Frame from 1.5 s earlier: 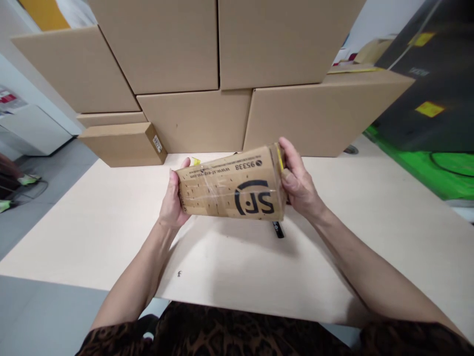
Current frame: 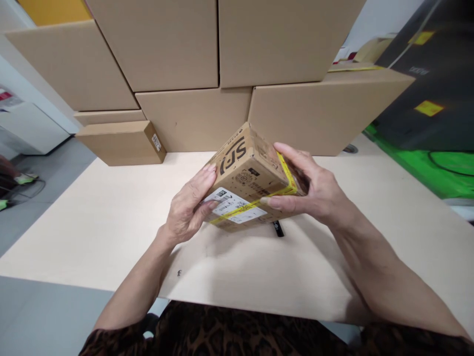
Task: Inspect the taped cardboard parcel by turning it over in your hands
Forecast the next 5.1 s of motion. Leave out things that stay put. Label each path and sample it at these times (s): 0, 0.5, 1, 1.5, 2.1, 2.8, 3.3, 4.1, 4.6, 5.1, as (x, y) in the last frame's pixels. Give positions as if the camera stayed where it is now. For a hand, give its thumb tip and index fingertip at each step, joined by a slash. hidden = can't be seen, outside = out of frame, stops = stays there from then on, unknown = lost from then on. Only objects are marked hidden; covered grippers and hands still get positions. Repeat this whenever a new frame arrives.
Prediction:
cardboard parcel with yellow tape: (248, 180) (244, 171) (240, 169) (234, 177) (241, 174) (230, 174) (236, 172) (235, 169) (222, 165) (239, 186)
left hand: (215, 205)/(213, 174) (201, 190)/(184, 158) unknown
right hand: (264, 202)/(269, 148) (272, 165)/(271, 154) (269, 159)/(262, 164) (271, 168)/(268, 142) (280, 157)/(277, 145) (274, 177)/(270, 160) (264, 173)/(260, 154) (273, 174)/(272, 144) (278, 155)/(266, 157) unknown

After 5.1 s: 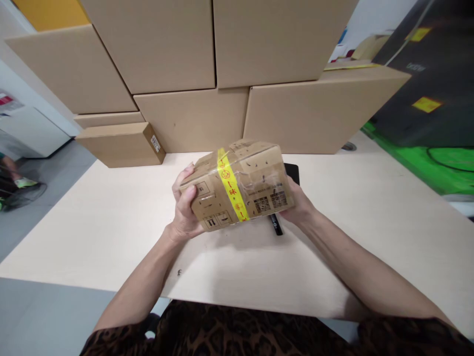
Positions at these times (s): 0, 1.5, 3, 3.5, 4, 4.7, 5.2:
cardboard parcel with yellow tape: (237, 186) (244, 168) (225, 176) stops
black marker pen: (276, 224) (276, 224) (274, 212) (299, 200) (268, 194) (255, 235) (255, 235)
black smartphone: (292, 174) (292, 174) (292, 174) (292, 174) (292, 174) (292, 174) (279, 179)
left hand: (227, 221)/(195, 190) (203, 202)/(203, 166) (194, 174)/(199, 170) (197, 174)/(197, 173) (198, 174)/(198, 176) (199, 170)/(199, 177) unknown

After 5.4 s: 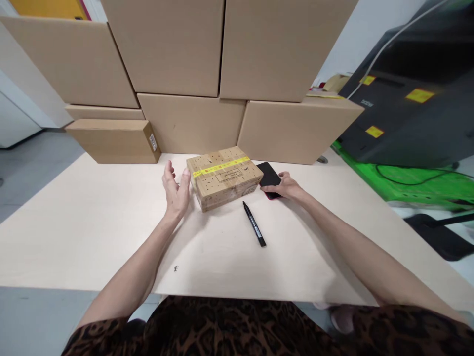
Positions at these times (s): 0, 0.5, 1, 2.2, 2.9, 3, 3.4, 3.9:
black smartphone: (270, 180) (276, 175) (245, 183) (245, 183) (274, 179) stops
left hand: (188, 169)/(170, 161) (245, 215)/(247, 193) (243, 217)/(226, 183) (243, 217)/(226, 182) (209, 191)/(199, 174) (206, 188)/(196, 172) (197, 181)/(185, 167) (194, 178)/(182, 166)
right hand: (259, 188)/(275, 176) (280, 181)/(281, 176) (246, 192)/(249, 176) (248, 196)/(254, 175) (273, 173)/(283, 181) (272, 175)/(281, 182) (275, 184)/(280, 184) (275, 186)/(279, 184)

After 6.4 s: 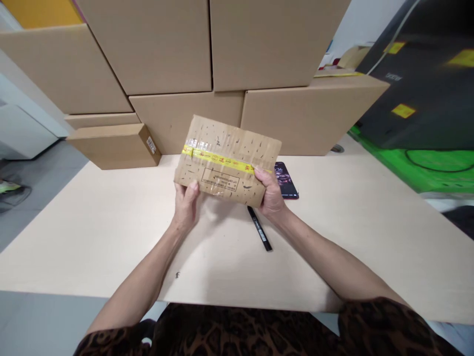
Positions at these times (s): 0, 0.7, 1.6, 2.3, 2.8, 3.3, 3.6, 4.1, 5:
cardboard parcel with yellow tape: (227, 161) (211, 169) (236, 157) (234, 173) (219, 188) (219, 158) (232, 170) (236, 184) (230, 156)
right hand: (252, 169)/(251, 158) (248, 180)/(262, 150) (258, 168)/(256, 157) unknown

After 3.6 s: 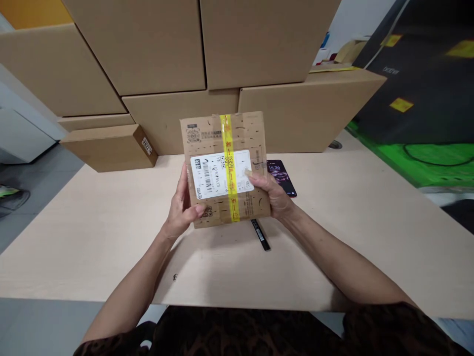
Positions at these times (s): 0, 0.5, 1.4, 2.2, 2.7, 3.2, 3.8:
cardboard parcel with yellow tape: (226, 170) (230, 184) (223, 155) (206, 165) (220, 172) (234, 170) (223, 171)
left hand: (205, 204)/(195, 168) (205, 205)/(206, 178) (178, 191)/(180, 163) (170, 178)/(177, 172) (191, 191)/(182, 167) (208, 205)/(187, 168) (210, 204)/(194, 179)
right hand: (246, 173)/(236, 156) (250, 173)/(242, 150) (256, 172)/(245, 150) (251, 169)/(243, 146) (258, 160)/(243, 151) (284, 141)/(267, 142) (262, 152)/(255, 155)

